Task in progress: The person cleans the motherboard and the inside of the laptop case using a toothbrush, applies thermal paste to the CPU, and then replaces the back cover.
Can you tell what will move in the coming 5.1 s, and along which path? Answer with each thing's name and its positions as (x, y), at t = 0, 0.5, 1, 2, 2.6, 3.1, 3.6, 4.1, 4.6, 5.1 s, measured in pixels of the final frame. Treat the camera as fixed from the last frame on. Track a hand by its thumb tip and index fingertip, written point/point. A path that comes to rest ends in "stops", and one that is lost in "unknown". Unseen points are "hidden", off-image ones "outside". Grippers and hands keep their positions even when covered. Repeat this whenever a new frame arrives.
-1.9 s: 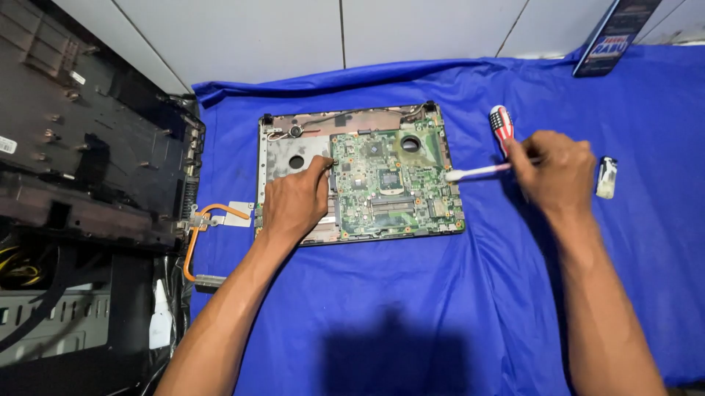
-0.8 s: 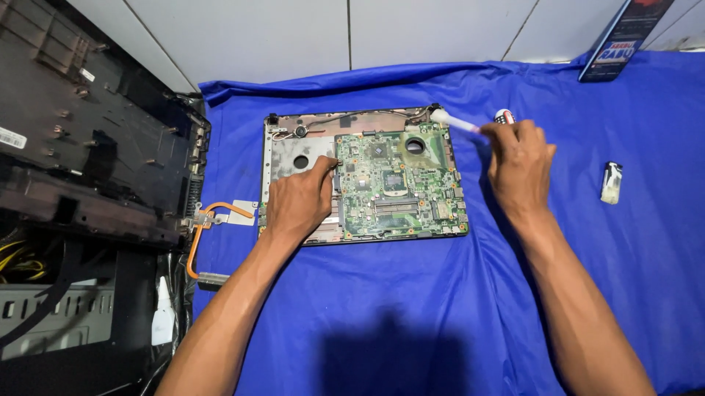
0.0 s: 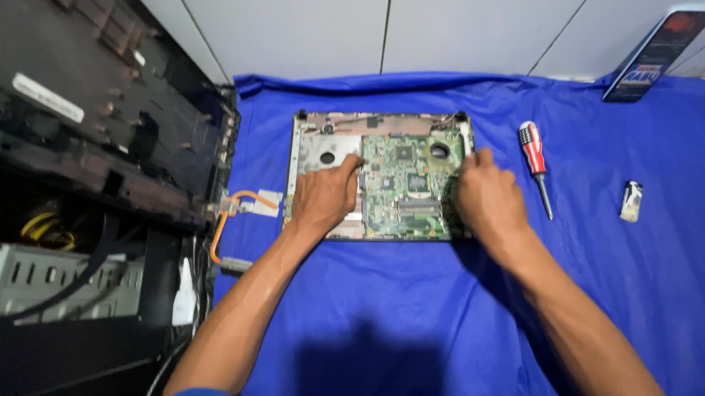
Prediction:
white and pink toothbrush: (467, 150) (489, 119) (445, 198) (319, 129) (311, 129) (309, 129) (310, 132) (321, 133) (320, 141) (327, 116)
left hand: (352, 173)/(357, 167) (344, 168)/(351, 161) (277, 138)/(284, 135) (292, 146)/(292, 143) (289, 143)/(293, 133) (294, 139)/(296, 131) stops
right hand: (474, 178)/(473, 171) (504, 150)/(507, 120) (455, 179)/(451, 173) (326, 132)/(318, 123) (327, 133)/(312, 127) (326, 132)/(312, 128) (328, 133)/(316, 129) (340, 130)/(333, 124) (336, 139)/(333, 126) (340, 122)/(339, 120)

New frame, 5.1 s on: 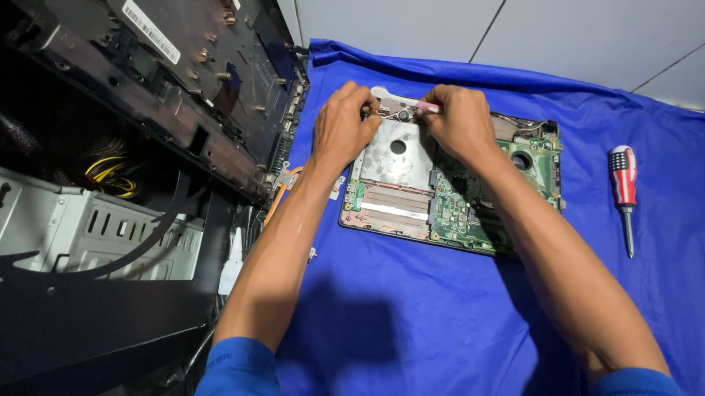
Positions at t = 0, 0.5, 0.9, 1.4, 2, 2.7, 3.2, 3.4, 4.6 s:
white and pink toothbrush: (410, 102) (408, 103) (403, 104) (377, 118) (364, 111) (551, 184) (553, 215) (551, 222) (551, 183)
left hand: (375, 116)/(373, 112) (376, 118)/(374, 113) (376, 118)/(372, 112) (372, 113)/(371, 108) (372, 115)/(366, 106) (354, 108)/(360, 104) (349, 109)/(351, 102) (394, 104)/(398, 93) (456, 118)/(457, 112)
right hand: (422, 112)/(422, 109) (414, 110)/(416, 106) (416, 112)/(416, 103) (393, 116)/(386, 111) (384, 114)/(382, 106) (570, 192)/(568, 180) (575, 214)/(585, 218) (571, 220)/(581, 224) (557, 174)/(562, 167)

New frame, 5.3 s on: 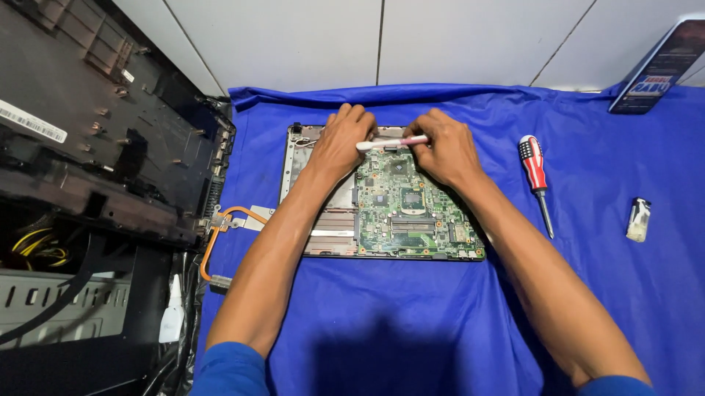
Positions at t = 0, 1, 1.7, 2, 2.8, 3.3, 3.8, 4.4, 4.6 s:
white and pink toothbrush: (398, 142) (392, 155) (385, 147) (381, 150) (383, 151) (382, 156) (364, 158) (307, 166) (304, 170)
left hand: (372, 135)/(369, 132) (383, 158)/(377, 147) (385, 158)/(372, 149) (383, 156)/(373, 151) (382, 156)/(374, 149) (292, 117)/(294, 110) (290, 144)/(289, 139) stops
right hand: (412, 140)/(409, 139) (402, 152)/(398, 149) (405, 149)/(401, 144) (403, 150)/(404, 146) (394, 158)/(399, 147) (396, 158)/(393, 149) (376, 155)/(366, 143) (320, 154)/(316, 148) (315, 156)/(312, 152)

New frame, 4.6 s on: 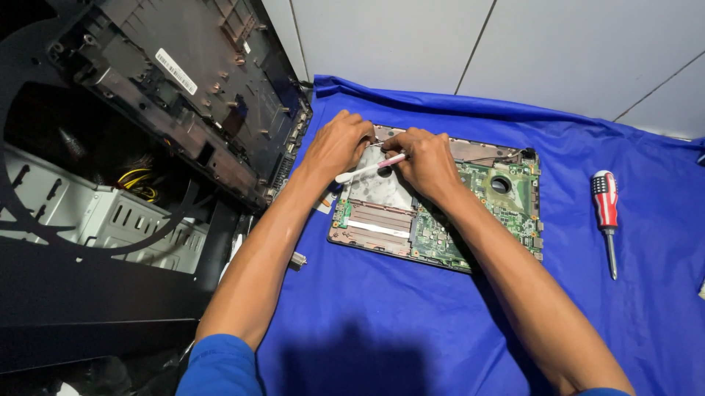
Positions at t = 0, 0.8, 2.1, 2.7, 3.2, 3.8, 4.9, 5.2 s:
white and pink toothbrush: (376, 167) (373, 166) (359, 139) (363, 125) (379, 134) (388, 136) (384, 153) (387, 152)
right hand: (389, 155)/(388, 151) (377, 156)/(389, 151) (373, 147)/(375, 142) (375, 138)/(383, 133) (391, 143)/(395, 139) (403, 146)/(401, 141) (411, 147)/(399, 139) (410, 147)/(397, 137)

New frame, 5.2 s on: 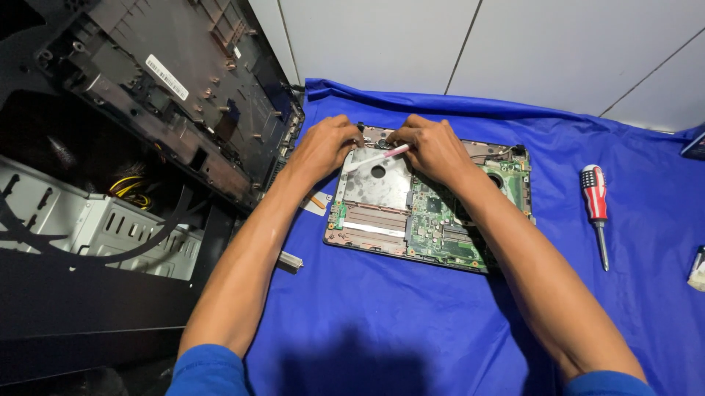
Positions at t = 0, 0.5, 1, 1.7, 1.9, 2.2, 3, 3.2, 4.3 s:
white and pink toothbrush: (381, 156) (383, 156) (382, 157) (383, 157) (382, 157) (392, 156) (543, 218) (534, 224) (548, 223)
black laptop back cover: (191, 84) (191, 84) (191, 84) (191, 84) (191, 84) (191, 84) (195, 90) (200, 94) (380, 74)
left hand: (355, 146)/(359, 144) (352, 144)/(356, 141) (350, 151)/(354, 153) (344, 149)/(355, 144) (342, 147)/(354, 141) (342, 127)/(355, 116) (249, 211)/(213, 199) (251, 193)/(228, 198) (342, 166)/(314, 132)
right hand: (404, 151)/(391, 141) (407, 151)/(391, 143) (407, 154)/(393, 145) (408, 152)/(393, 141) (406, 151)/(391, 141) (416, 151)/(402, 136) (556, 229)/(561, 210) (543, 233)/(553, 216) (560, 230)/(569, 221)

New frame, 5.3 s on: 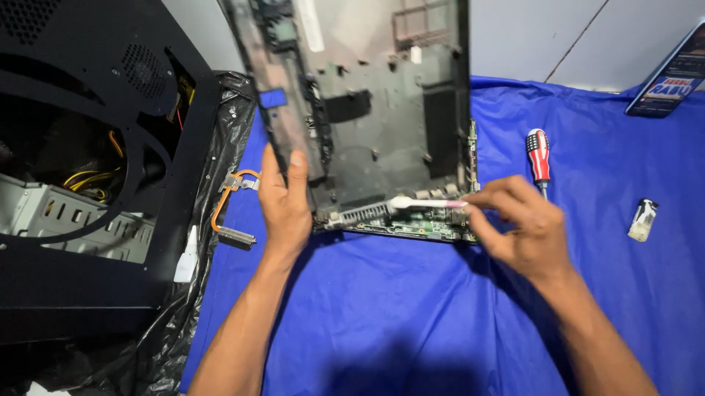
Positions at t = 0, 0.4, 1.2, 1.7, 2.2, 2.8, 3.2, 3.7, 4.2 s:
white and pink toothbrush: (441, 204) (472, 183) (651, 162) (463, 182) (502, 163) (516, 158) (607, 187) (495, 167) (418, 205)
black laptop back cover: (358, 88) (346, 81) (437, 131) (381, 107) (377, 108) (416, 91) (467, 130) (381, 84) (375, 66)
left hand: (293, 155)/(292, 133) (285, 153)/(284, 133) (328, 169)/(342, 145) (283, 153)/(301, 143) (284, 151)/(304, 144) (334, 170)/(326, 152) (322, 177)/(342, 141) (312, 158)/(323, 143) (301, 153)/(305, 132)
right hand: (467, 206)/(466, 202) (500, 187)/(493, 182) (563, 162)/(562, 171) (490, 188)/(488, 183) (531, 171)/(532, 172) (482, 194)/(500, 179) (522, 190)/(533, 167) (527, 177)/(527, 173) (446, 210)/(442, 203)

